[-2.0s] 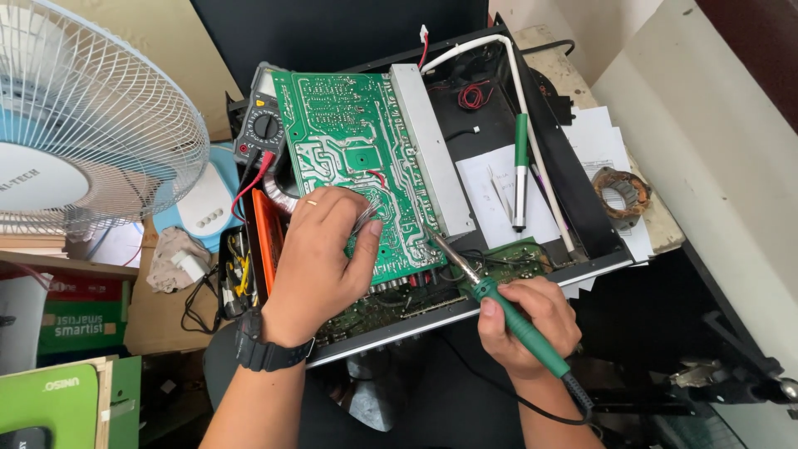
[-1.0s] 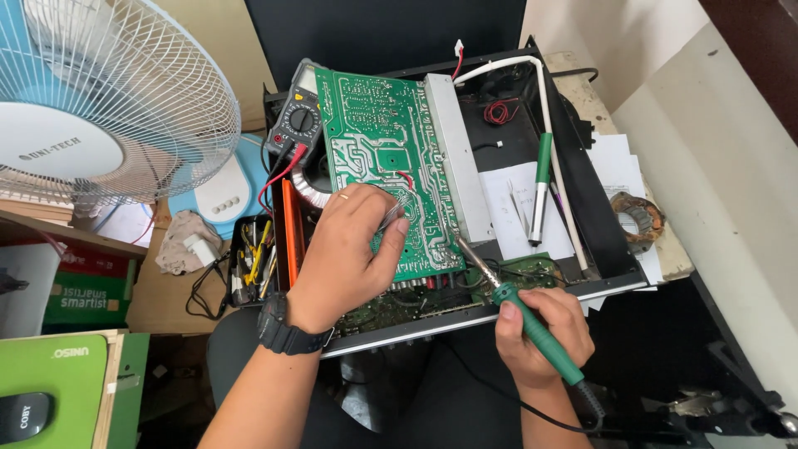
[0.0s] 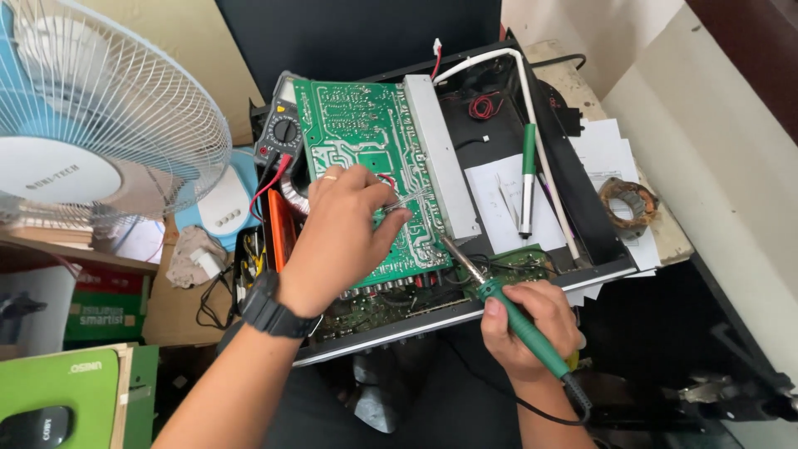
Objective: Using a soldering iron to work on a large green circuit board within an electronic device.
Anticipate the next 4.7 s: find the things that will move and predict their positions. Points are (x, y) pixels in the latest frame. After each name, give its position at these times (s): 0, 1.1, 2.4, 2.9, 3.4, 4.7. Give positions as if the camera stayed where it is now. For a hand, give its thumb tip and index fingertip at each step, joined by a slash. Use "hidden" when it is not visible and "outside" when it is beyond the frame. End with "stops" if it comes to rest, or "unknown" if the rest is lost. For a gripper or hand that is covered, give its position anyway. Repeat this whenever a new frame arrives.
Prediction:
green-handled soldering iron: (500, 301) (495, 299) (493, 298) (493, 296) (495, 299) (531, 298)
coil of silver solder wire: (388, 210) (404, 208) (392, 194) (365, 205) (361, 208) (269, 266)
left hand: (410, 215)/(395, 214) (425, 212)/(411, 210) (416, 200)/(402, 199) (375, 218)/(362, 214) (371, 225)/(360, 219) (290, 277)/(293, 269)
right hand: (495, 299)/(510, 290) (491, 298)/(505, 288) (487, 296)/(501, 287) (487, 296)/(503, 288) (492, 298)/(506, 289) (533, 295)/(541, 287)

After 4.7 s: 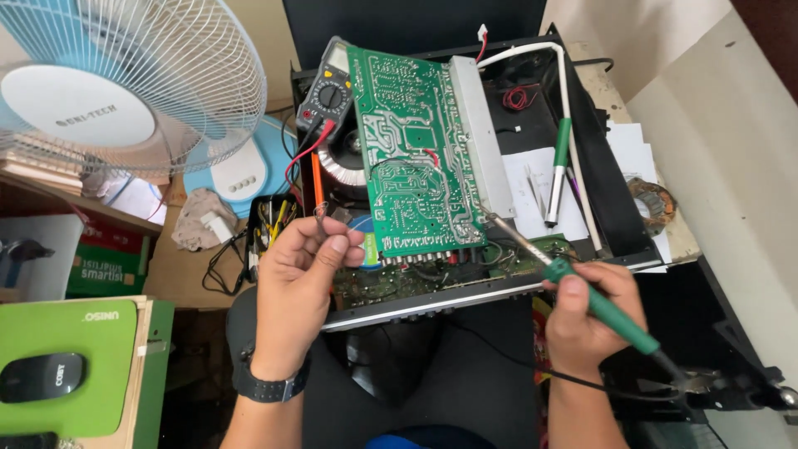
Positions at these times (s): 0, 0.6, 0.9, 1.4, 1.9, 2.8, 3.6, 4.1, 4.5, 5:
green-handled soldering iron: (570, 279) (594, 273) (594, 256) (584, 270) (583, 270) (585, 247) (586, 252) (585, 300) (567, 306) (556, 306)
coil of silver solder wire: (322, 226) (343, 261) (375, 279) (387, 279) (387, 281) (382, 286) (365, 279) (369, 270) (386, 263) (389, 261)
left hand: (342, 239)/(344, 231) (372, 264)/(372, 261) (398, 268)/(396, 269) (410, 270)/(406, 274) (411, 271)/(406, 279) (402, 269)/(399, 259) (384, 268)/(385, 268) (397, 269)/(391, 272) (408, 266)/(400, 272) (408, 265)/(400, 270)
right hand: (575, 276)/(578, 270) (606, 265)/(603, 262) (605, 249)/(601, 248) (587, 258)/(587, 257) (587, 259)/(586, 258) (595, 237)/(589, 235) (594, 241)/(592, 246) (594, 293)/(591, 288) (572, 306)/(574, 297) (559, 301)/(563, 295)

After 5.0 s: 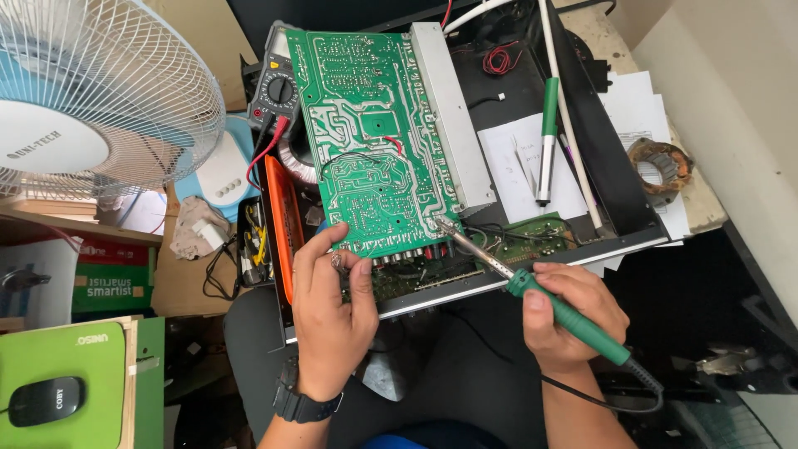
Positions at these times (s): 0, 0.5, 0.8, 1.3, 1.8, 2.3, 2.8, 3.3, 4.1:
left hand: (361, 263)/(356, 268) (361, 263)/(356, 266) (361, 263)/(355, 269) (369, 260)/(359, 260) (407, 242)/(398, 245) (414, 236)/(406, 242) stops

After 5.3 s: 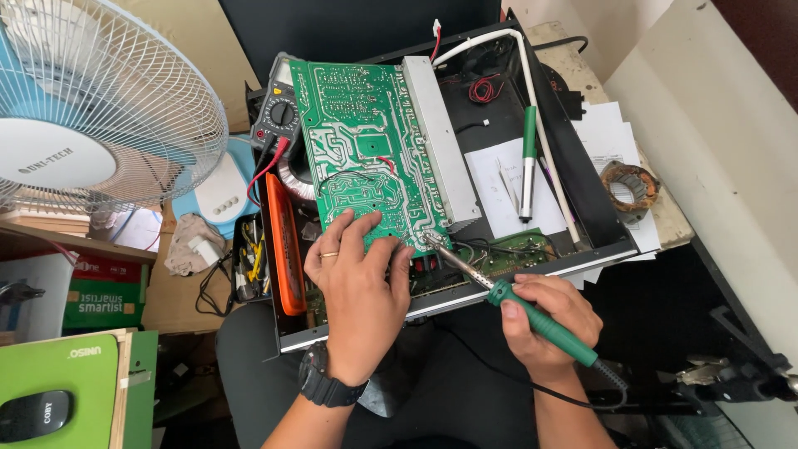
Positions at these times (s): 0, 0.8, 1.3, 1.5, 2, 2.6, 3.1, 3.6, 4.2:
coil of silver solder wire: hidden (385, 242) (383, 242) (383, 242) (371, 253) (359, 264) stops
left hand: (405, 247)/(399, 254) (399, 246)/(393, 253) (397, 248)/(391, 250) (397, 248)/(391, 250) (390, 255)/(383, 255) (377, 263)/(373, 263) stops

